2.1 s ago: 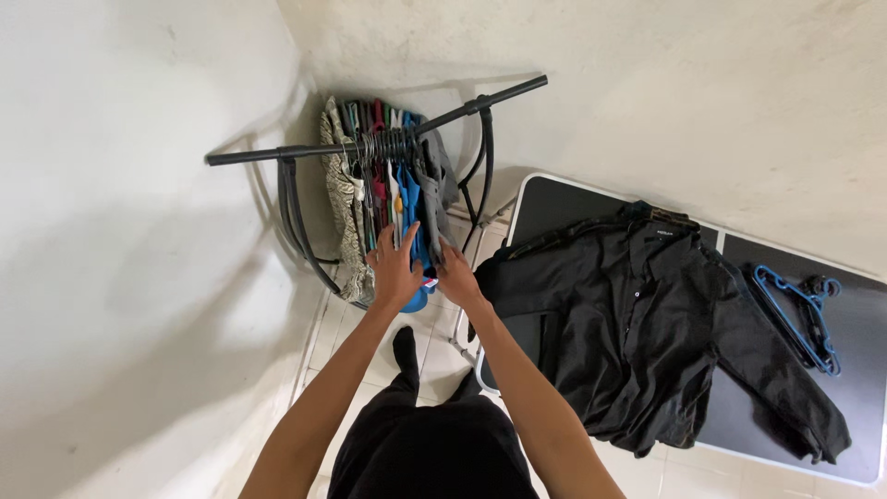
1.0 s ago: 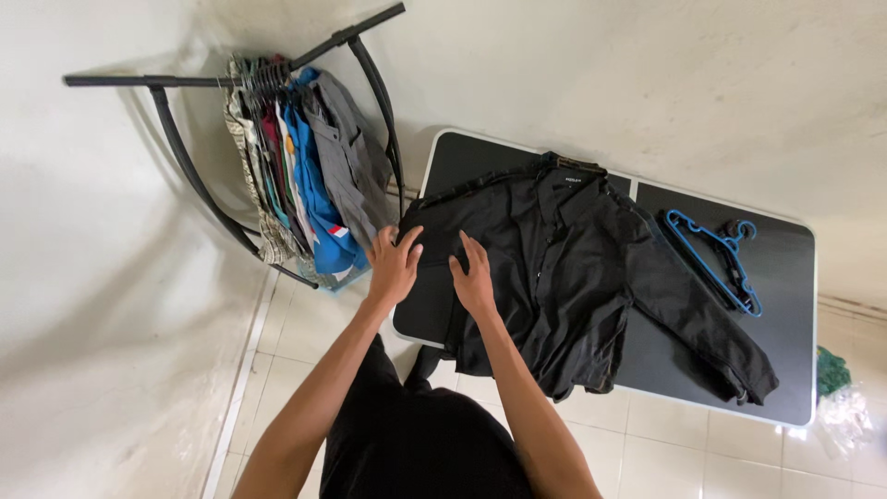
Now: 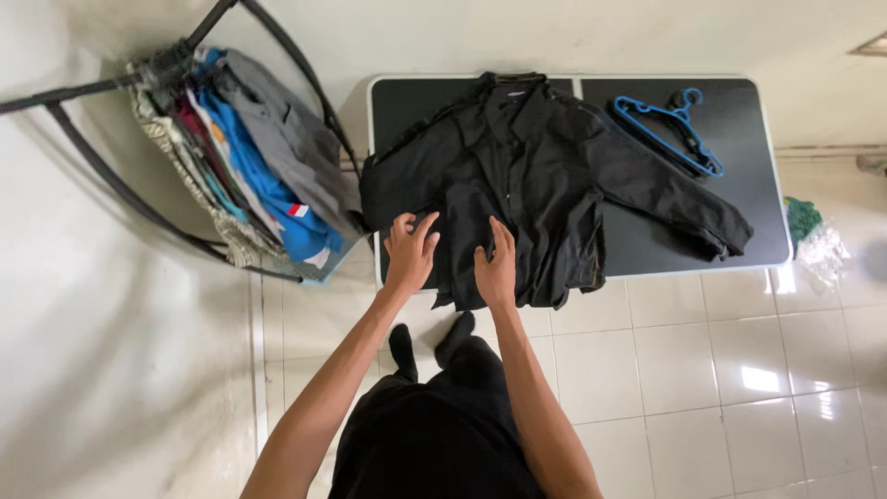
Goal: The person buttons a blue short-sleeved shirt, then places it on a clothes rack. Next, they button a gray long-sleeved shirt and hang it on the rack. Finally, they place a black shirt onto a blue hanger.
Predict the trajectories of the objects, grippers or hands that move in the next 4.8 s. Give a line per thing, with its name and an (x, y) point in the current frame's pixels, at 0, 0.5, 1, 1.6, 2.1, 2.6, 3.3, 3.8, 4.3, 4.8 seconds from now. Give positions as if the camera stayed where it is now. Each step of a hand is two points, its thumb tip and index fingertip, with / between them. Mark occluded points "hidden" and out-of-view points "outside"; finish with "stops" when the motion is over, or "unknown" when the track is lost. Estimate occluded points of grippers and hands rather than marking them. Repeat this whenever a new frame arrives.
blue plastic hanger: (671, 130) (671, 130) (671, 130) (671, 130) (671, 130) (671, 130) (671, 130) (671, 130) (660, 140) (665, 148)
left hand: (437, 233)/(436, 213) (520, 242)/(524, 224) (577, 245)/(580, 225) (562, 224)/(563, 203) (552, 193)/(554, 175) (608, 182)/(610, 166) (640, 171)/(649, 151) (624, 146)/(647, 115) (621, 153)/(641, 120) (628, 160)/(642, 129)
right hand: (481, 247)/(492, 215) (545, 264)/(553, 232) (602, 260)/(610, 228) (587, 234)/(596, 203) (587, 214)/(601, 183) (628, 203)/(656, 179) (668, 185)/(695, 163) (665, 175)/(695, 149) (673, 182)/(696, 155) (671, 186)/(700, 158)

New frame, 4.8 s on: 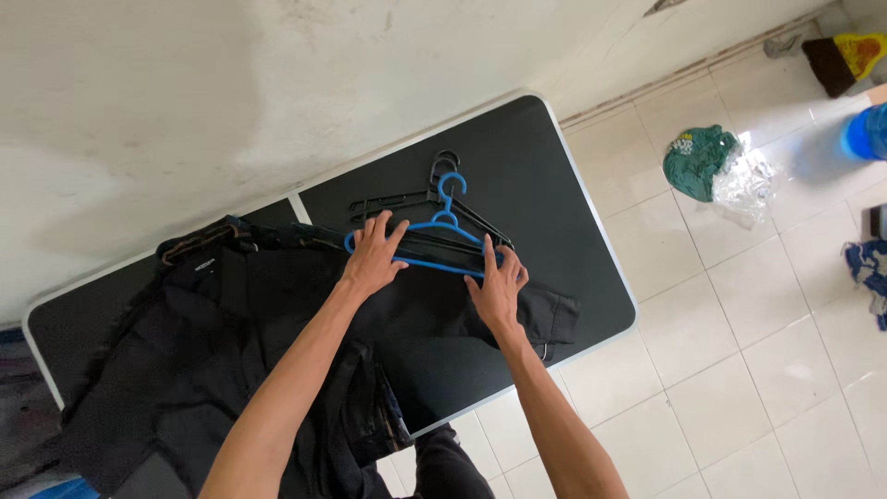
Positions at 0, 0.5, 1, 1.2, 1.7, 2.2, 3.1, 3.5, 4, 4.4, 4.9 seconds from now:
blue plastic hanger: (437, 244) (416, 302) (342, 347) (313, 357) (264, 349) (353, 341) (318, 331) (285, 308) (209, 345) (176, 355) (172, 350)
black long-sleeved shirt: (229, 371) (229, 371) (229, 371) (229, 371) (229, 371) (229, 371) (201, 392) (178, 413) (166, 461) (148, 483) (157, 468)
left hand: (405, 266)/(405, 222) (385, 327)/(384, 279) (319, 379)/(308, 331) (291, 394)/(279, 346) (236, 383)/(224, 345) (208, 303)/(194, 284) (165, 281)/(161, 282) (140, 299)/(136, 294) (151, 335)/(147, 333) (143, 339)/(135, 339) (155, 341)/(149, 332)
right hand: (469, 281)/(489, 239) (447, 340)/(466, 296) (376, 372)/(392, 326) (340, 357)/(351, 328) (280, 333)/(291, 321) (367, 327)/(375, 329) (339, 328)/(344, 326) (306, 298)/(317, 289) (216, 327)/(220, 317) (177, 336)/(183, 326) (192, 330)/(201, 319)

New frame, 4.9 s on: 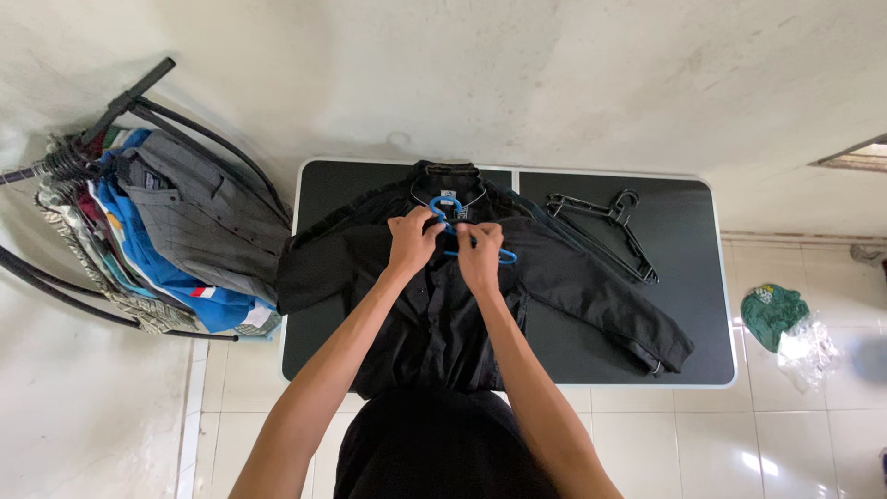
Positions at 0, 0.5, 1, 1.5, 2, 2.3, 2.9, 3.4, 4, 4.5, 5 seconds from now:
blue plastic hanger: (448, 238) (455, 247) (445, 234) (430, 215) (443, 206) (449, 208) (443, 214) (441, 233) stops
left hand: (445, 227)/(442, 220) (452, 237)/(458, 229) (445, 223)/(447, 218) (426, 203)/(425, 199) (441, 195)/(443, 188) (450, 200)/(451, 201) (445, 196)/(443, 199) (425, 237)/(429, 222) (414, 247)/(416, 238) (419, 231)/(421, 212) (411, 224)/(408, 211)
right hand: (460, 232)/(461, 229) (476, 237)/(482, 231) (489, 230)/(487, 233) (517, 225)/(516, 224) (493, 234)/(505, 212) (487, 243)/(497, 236) (482, 257)/(488, 253) (476, 266)/(482, 263) (460, 271)/(466, 263) (467, 274)/(472, 253) (462, 248)/(473, 236)

